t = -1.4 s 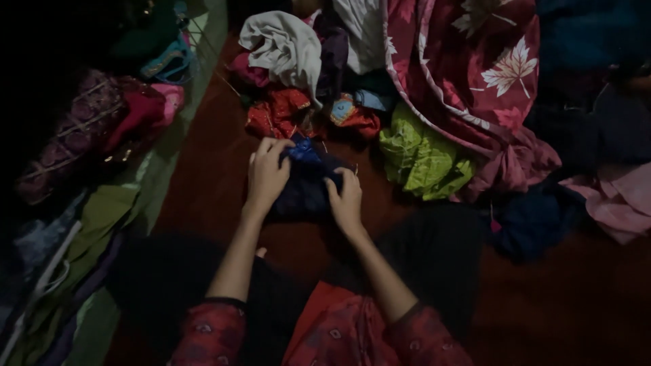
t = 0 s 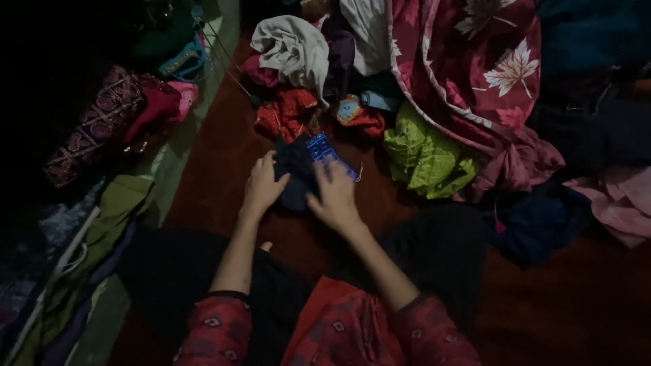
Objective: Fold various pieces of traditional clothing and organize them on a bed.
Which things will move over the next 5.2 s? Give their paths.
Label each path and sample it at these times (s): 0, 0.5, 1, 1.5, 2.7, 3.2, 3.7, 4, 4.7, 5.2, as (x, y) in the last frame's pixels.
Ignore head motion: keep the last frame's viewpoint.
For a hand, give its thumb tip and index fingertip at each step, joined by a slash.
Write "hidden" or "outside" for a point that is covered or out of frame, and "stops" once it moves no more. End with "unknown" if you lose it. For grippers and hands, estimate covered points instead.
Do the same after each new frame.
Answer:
navy blouse with blue trim: (308, 171) (314, 170) (292, 143) (198, 17) hidden hidden hidden hidden hidden hidden
red-orange embroidered blouse: (305, 114) (305, 114) (305, 114) (305, 114) (305, 114) (305, 114) (305, 114) (302, 98) (325, 133) (302, 157)
left hand: (289, 176)/(273, 150) (283, 161)/(266, 152) (271, 152)/(295, 149) (185, 73)/(197, 40) (303, 128)/(282, 98) (311, 197)/(300, 173) (296, 163)/(290, 144) (304, 160)/(295, 141) (303, 155)/(308, 148) (256, 161)/(241, 147)
right hand: (310, 196)/(324, 160) (310, 198)/(304, 173) (296, 165)/(297, 155) (179, 61)/outside (288, 90)/(297, 65) (322, 192)/(326, 170) (330, 188)/(322, 172) (340, 144)/(331, 121) (313, 199)/(309, 192) (331, 162)/(343, 141)

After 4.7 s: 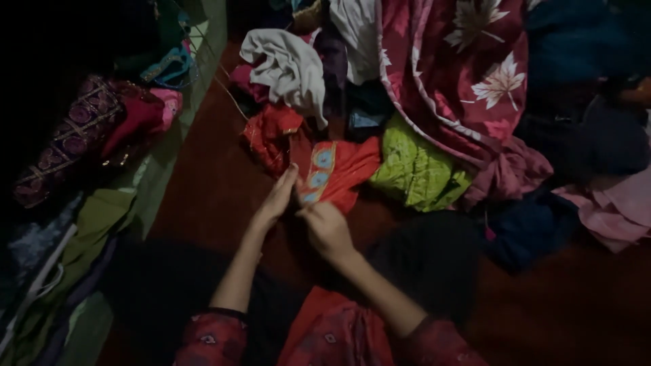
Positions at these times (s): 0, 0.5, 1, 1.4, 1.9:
red-orange embroidered blouse: (315, 158) (293, 182) (301, 192) (285, 186) (283, 183)
left hand: (297, 171)/(302, 163) (249, 179)/(233, 165) (321, 199)/(298, 201) (314, 174)/(296, 195) (321, 195)/(299, 201)
right hand: (307, 218)/(302, 211) (325, 179)/(336, 158) (304, 246)/(300, 227) (311, 209)/(310, 200) (308, 149)/(295, 126)

